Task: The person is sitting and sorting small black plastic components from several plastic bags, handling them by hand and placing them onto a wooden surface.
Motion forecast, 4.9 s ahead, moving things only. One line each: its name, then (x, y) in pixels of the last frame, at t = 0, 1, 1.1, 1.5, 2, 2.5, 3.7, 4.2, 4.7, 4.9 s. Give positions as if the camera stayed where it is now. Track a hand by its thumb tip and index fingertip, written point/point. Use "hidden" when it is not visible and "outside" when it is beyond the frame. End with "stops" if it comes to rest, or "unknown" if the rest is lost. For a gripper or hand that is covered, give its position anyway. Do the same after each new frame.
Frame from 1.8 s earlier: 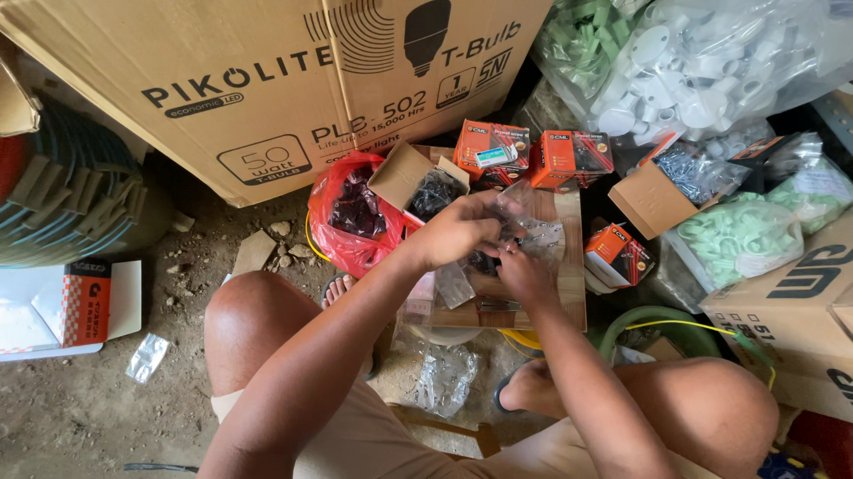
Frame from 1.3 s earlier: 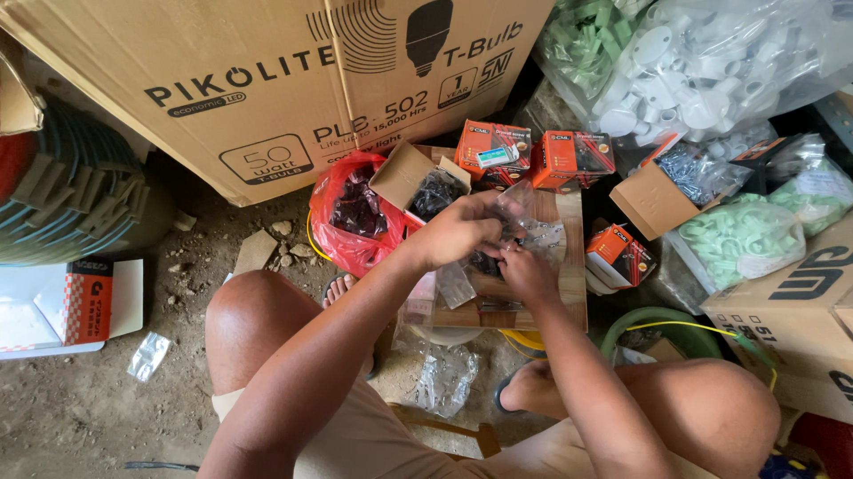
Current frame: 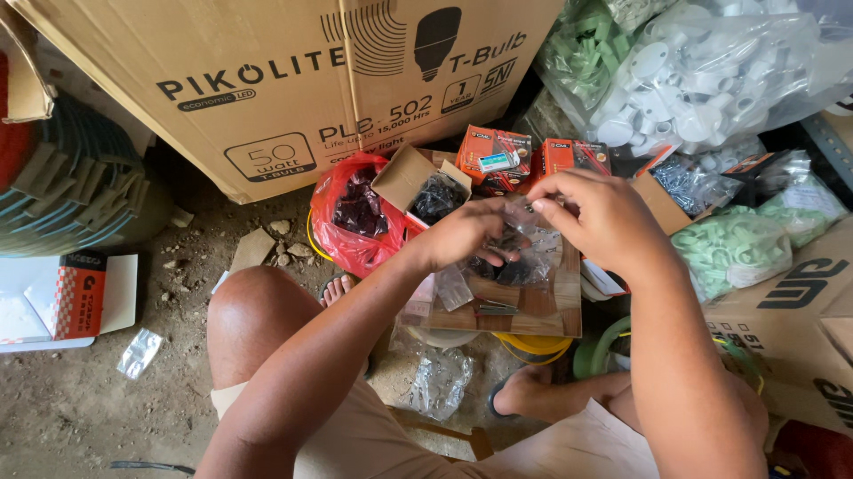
small clear plastic bag of black screws: (514, 226) (524, 216) (528, 209) (529, 209) (524, 206) (520, 198) (519, 211) stops
left hand: (503, 233)/(528, 223) (489, 232)/(533, 200) (490, 233)/(535, 203) (512, 226)/(535, 211) (514, 195)/(530, 197) (511, 211)/(526, 202) (496, 200)/(523, 209) (499, 194)/(520, 209) stops
right hand: (543, 202)/(537, 194) (543, 209)/(541, 208) (544, 210)/(542, 211) (550, 203)/(549, 206) (539, 216)/(539, 216) (548, 201)/(539, 203) (487, 263)/(491, 262) (492, 263)/(494, 260) (486, 267)/(489, 267) (489, 258)/(494, 262)

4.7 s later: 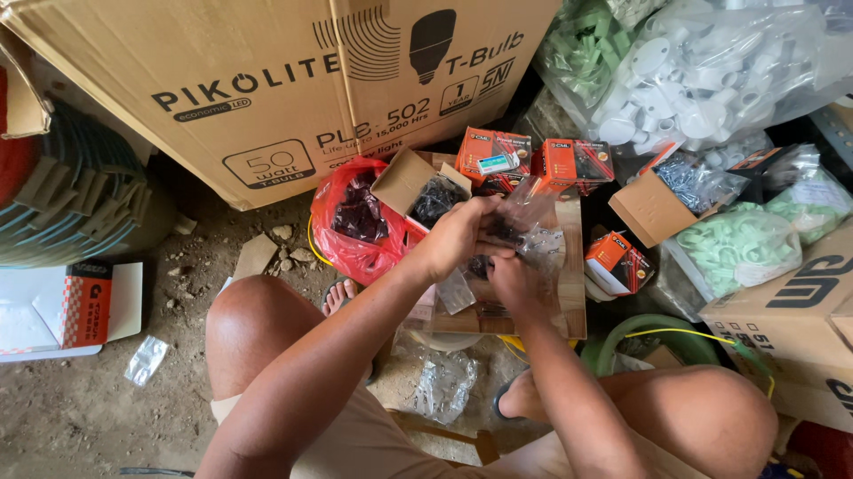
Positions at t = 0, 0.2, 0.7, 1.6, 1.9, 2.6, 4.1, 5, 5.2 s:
small clear plastic bag of black screws: (516, 216) (514, 216) (519, 221) (522, 237) (519, 232) (513, 221) (513, 219) (525, 233) (516, 229)
left hand: (499, 198)/(518, 216) (500, 196)/(518, 214) (503, 201)/(521, 217) (514, 217)/(530, 231) (507, 211)/(525, 225) (502, 199)/(521, 216) (499, 195)/(519, 213) (513, 212)/(527, 228) (506, 205)/(521, 223)
right hand: (490, 269)/(493, 270) (493, 260)/(498, 264) (545, 218)/(540, 210) (555, 222)/(553, 213) (568, 195)/(560, 191) (497, 270)/(504, 260) (504, 252)/(513, 249) (572, 214)/(571, 210) (587, 204)/(587, 193)

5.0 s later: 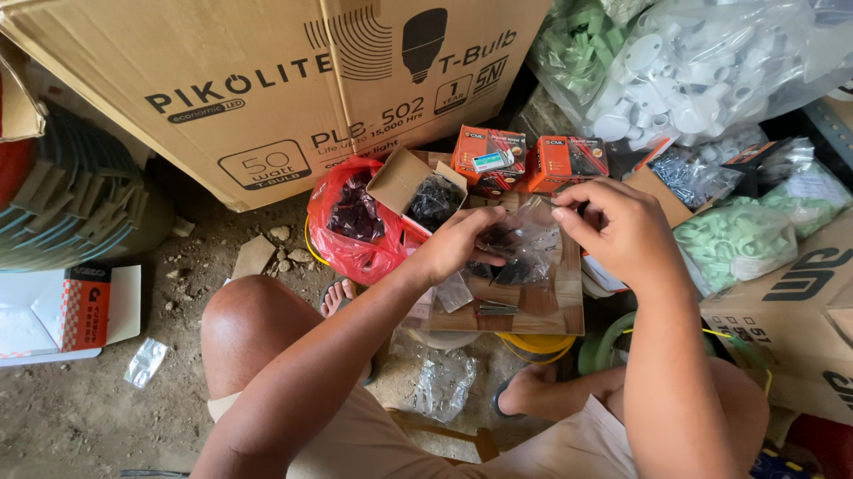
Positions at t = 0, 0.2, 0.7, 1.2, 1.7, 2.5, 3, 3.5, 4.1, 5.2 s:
small clear plastic bag of black screws: (517, 229) (509, 225) (501, 221) (501, 221) (511, 227) (516, 214) (519, 222) (521, 218) (524, 225) (513, 222)
left hand: (505, 208)/(520, 225) (498, 202)/(514, 220) (490, 200)/(505, 216) (491, 198)/(510, 215) (500, 205)/(516, 223) (512, 245)/(519, 216) (517, 246)/(522, 224) (518, 245)/(528, 217) (515, 241)/(530, 218) (504, 242)/(520, 217)
right hand: (563, 210)/(562, 205) (579, 200)/(578, 189) (496, 280)/(491, 279) (491, 287)/(493, 282) (561, 193)/(560, 180) (549, 198)/(541, 193) (492, 256)/(507, 253) (487, 269)/(510, 256) (490, 256)/(502, 261) (544, 213)/(540, 209)

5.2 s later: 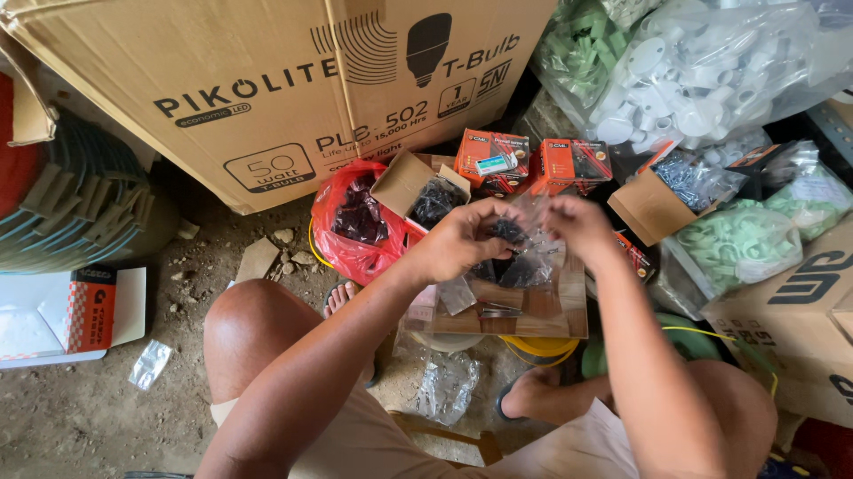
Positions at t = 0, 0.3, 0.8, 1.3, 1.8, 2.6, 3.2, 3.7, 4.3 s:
left hand: (508, 244)/(524, 218) (510, 252)/(526, 223) (511, 253)/(531, 228) (515, 260)/(534, 222) (520, 258)/(530, 232) (501, 243)/(511, 213) (505, 244)/(514, 215) (501, 245)/(512, 218) (511, 252)/(518, 224)
right hand: (548, 216)/(543, 211) (578, 200)/(580, 186) (556, 217)/(549, 205) (551, 239)/(541, 206) (585, 213)/(590, 169) (505, 269)/(502, 251) (507, 262)/(506, 261) (573, 185)/(567, 182) (550, 221)/(554, 219)

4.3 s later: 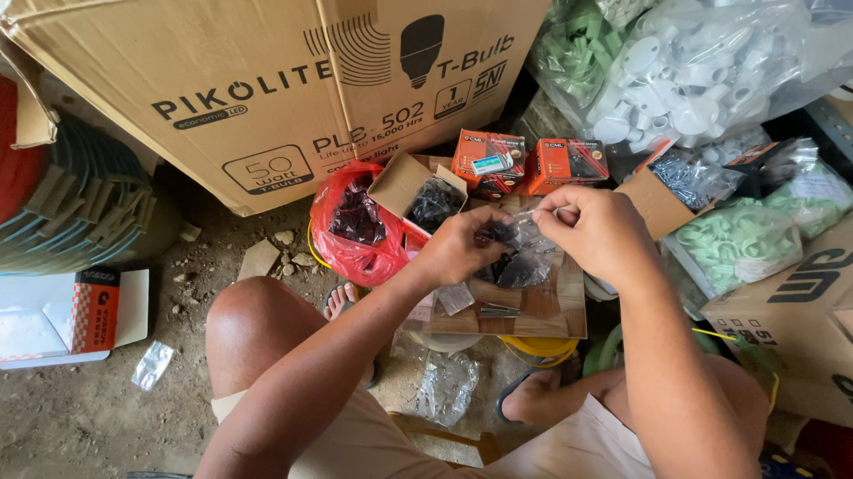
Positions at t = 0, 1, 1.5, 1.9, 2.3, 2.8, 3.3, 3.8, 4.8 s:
small clear plastic bag of black screws: (516, 229) (505, 212) (503, 212) (503, 212) (506, 212) (516, 220) (516, 220) (517, 225) (506, 217)
left hand: (504, 250)/(512, 222) (494, 236)/(503, 210) (497, 239)/(507, 213) (491, 236)/(502, 211) (496, 236)/(507, 210) (503, 241)/(511, 217) (501, 240)/(512, 215) (503, 243)/(514, 220) (495, 238)/(506, 212)
right hand: (542, 218)/(546, 216) (500, 262)/(499, 253) (495, 265)/(492, 255) (504, 255)/(504, 252) (527, 221)/(529, 218) (557, 201)/(556, 189) (558, 207)/(556, 199) (546, 214)/(546, 208) (502, 270)/(499, 264)

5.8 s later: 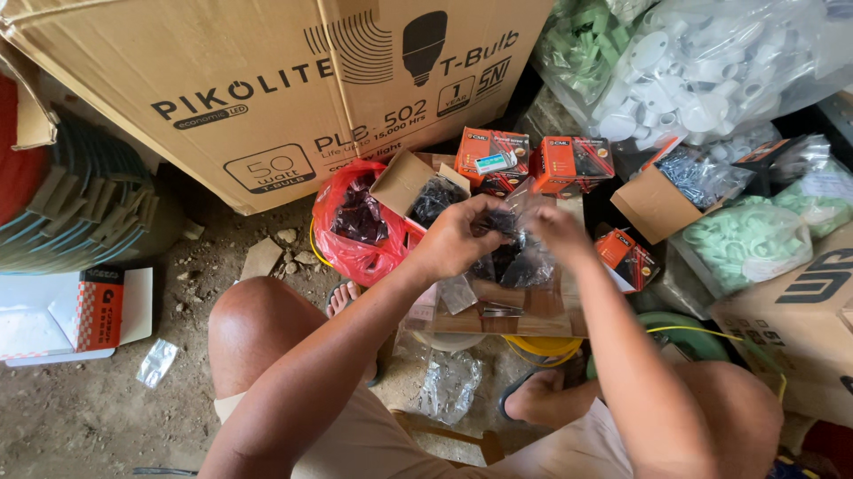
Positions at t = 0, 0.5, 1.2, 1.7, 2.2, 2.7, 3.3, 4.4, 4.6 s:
small clear plastic bag of black screws: (510, 216) (518, 221) (520, 232) (520, 244) (505, 222) (508, 225) stops
left hand: (498, 237)/(511, 210) (504, 240)/(513, 214) (513, 248)/(529, 219) (522, 269)/(530, 240) (509, 249)/(512, 222) stops
right hand: (522, 224)/(524, 227) (548, 205)/(554, 196) (540, 243)/(540, 211) (534, 256)/(529, 226) (527, 218)/(525, 213) (497, 269)/(512, 256) (496, 258)/(509, 254) (513, 250)/(518, 249) (541, 217)/(540, 212)

